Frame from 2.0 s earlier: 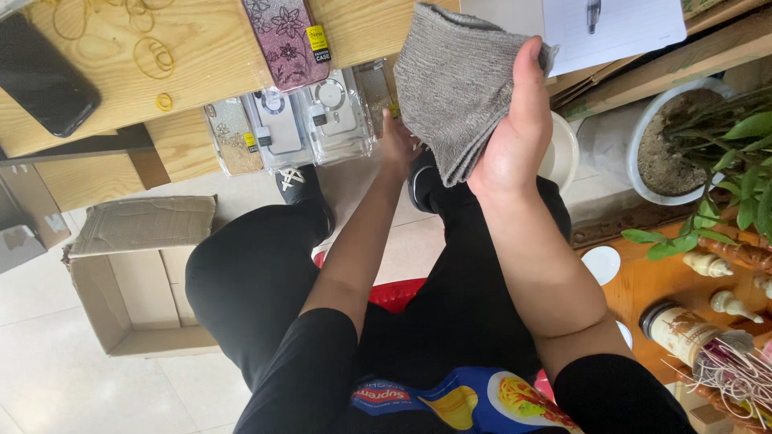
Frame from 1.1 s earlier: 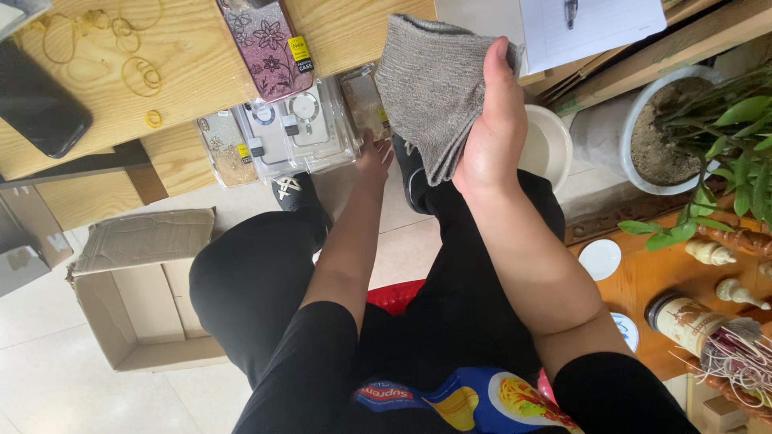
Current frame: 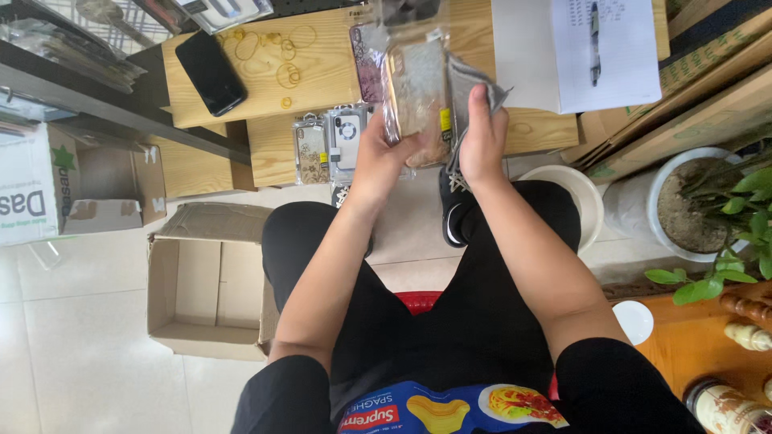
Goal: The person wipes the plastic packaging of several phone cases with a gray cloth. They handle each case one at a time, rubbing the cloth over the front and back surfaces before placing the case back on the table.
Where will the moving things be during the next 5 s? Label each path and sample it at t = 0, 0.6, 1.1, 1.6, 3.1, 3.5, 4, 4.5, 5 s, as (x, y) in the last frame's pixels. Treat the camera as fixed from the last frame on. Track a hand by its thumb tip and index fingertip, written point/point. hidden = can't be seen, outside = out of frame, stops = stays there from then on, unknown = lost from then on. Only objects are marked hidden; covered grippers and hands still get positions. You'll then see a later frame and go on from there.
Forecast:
gray cloth: (466, 96) (410, 96) (377, 149) (429, 105) (421, 121) (394, 137) (436, 125) (406, 119) (413, 115)
gold floral phone case in plastic bag: (416, 90) (397, 141) (341, 86) (389, 129) (394, 155) (392, 183) (395, 157) (398, 183) (403, 191)
left hand: (427, 141)/(418, 108) (382, 135)/(407, 115) (318, 99)/(328, 79) (383, 144)/(386, 94) (398, 157)/(401, 116) (402, 162)/(413, 141) (397, 161)/(408, 119) (401, 173)/(406, 127) (412, 181)/(416, 134)
right hand: (479, 94)/(458, 90) (388, 159)/(377, 104) (368, 202)/(349, 170) (430, 157)/(415, 107) (423, 140)/(415, 110) (393, 172)/(386, 136) (450, 114)/(434, 116) (410, 161)/(387, 128) (400, 147)/(388, 111)

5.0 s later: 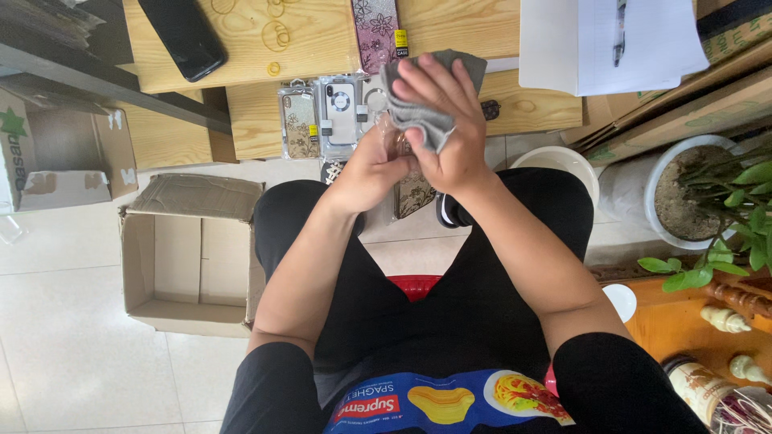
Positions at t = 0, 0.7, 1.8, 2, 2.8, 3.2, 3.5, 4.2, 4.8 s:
gray cloth: (428, 94) (413, 110) (450, 94) (416, 124) (453, 86) (414, 110) (412, 108) (463, 101) (439, 95)
gold floral phone case in plastic bag: (411, 181) (404, 188) (403, 144) (394, 139) (414, 164) (404, 185) (402, 185) (389, 146) (414, 163)
left hand: (419, 167)/(428, 115) (420, 159)/(433, 143) (399, 145)/(389, 67) (422, 139)/(403, 71) (415, 159)/(418, 80) (420, 164)/(415, 137) (408, 161)/(409, 149) (377, 148)/(375, 64) (406, 163)/(412, 83)
right hand: (412, 132)/(399, 88) (400, 158)/(376, 114) (471, 86)/(456, 99) (416, 154)/(400, 108) (442, 132)/(436, 89) (417, 159)/(388, 126) (410, 162)/(384, 127) (482, 105)/(471, 119) (431, 109)/(429, 67)

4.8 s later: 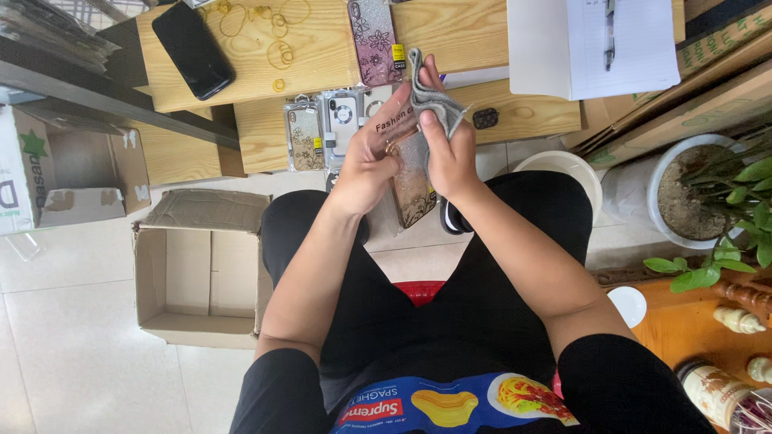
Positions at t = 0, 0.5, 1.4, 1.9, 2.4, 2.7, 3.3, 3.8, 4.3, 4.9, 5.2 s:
gray cloth: (434, 104) (408, 114) (402, 115) (446, 106) (421, 108) (398, 142) (410, 93) (381, 131) (384, 139) (408, 88) (382, 128)
gold floral phone case in plastic bag: (413, 169) (398, 168) (406, 190) (391, 144) (381, 133) (337, 108) (386, 121) (343, 77) (320, 66) (388, 122) (364, 68)
left hand: (405, 170)/(408, 93) (398, 152)/(385, 83) (409, 157)/(411, 139) (380, 118)/(383, 94) (353, 99)/(363, 95) (304, 83)/(312, 77) (372, 103)/(388, 92) (288, 77)/(324, 48) (290, 77)/(289, 44) (369, 113)/(408, 90) (328, 94)/(342, 64)
right hand: (427, 117)/(424, 77) (402, 145)/(396, 106) (395, 170)/(368, 128) (474, 97)/(465, 105) (420, 134)/(405, 95) (400, 165)/(381, 141) (402, 152)/(385, 94) (369, 177)/(352, 145) (388, 164)/(369, 139) (390, 150)/(370, 94) (368, 187)/(346, 143)

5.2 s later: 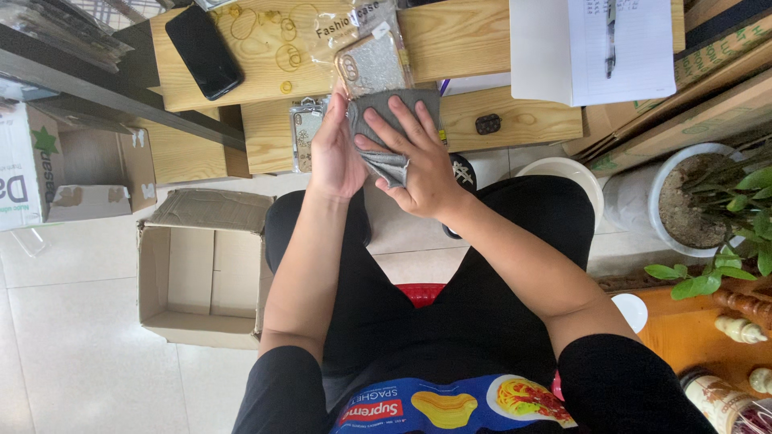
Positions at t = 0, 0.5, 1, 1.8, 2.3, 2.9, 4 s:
gray cloth: (388, 130) (435, 126) (413, 96) (435, 123) (416, 134) (410, 139) (440, 100)
gold floral phone case in plastic bag: (372, 72) (363, 83) (394, 140) (354, 81) (345, 79) (342, 82) (401, 113)
left hand: (336, 96)/(350, 68) (364, 103)/(344, 53) (399, 152)/(410, 105) (365, 112)/(351, 82) (364, 115)/(354, 103) (362, 110)/(353, 92) (409, 142)/(420, 124)
right hand: (374, 187)/(353, 144) (477, 117)/(458, 107) (399, 157)/(382, 103) (467, 115)/(442, 99) (432, 147)/(427, 128) (423, 150)/(422, 119) (441, 112)/(425, 120)

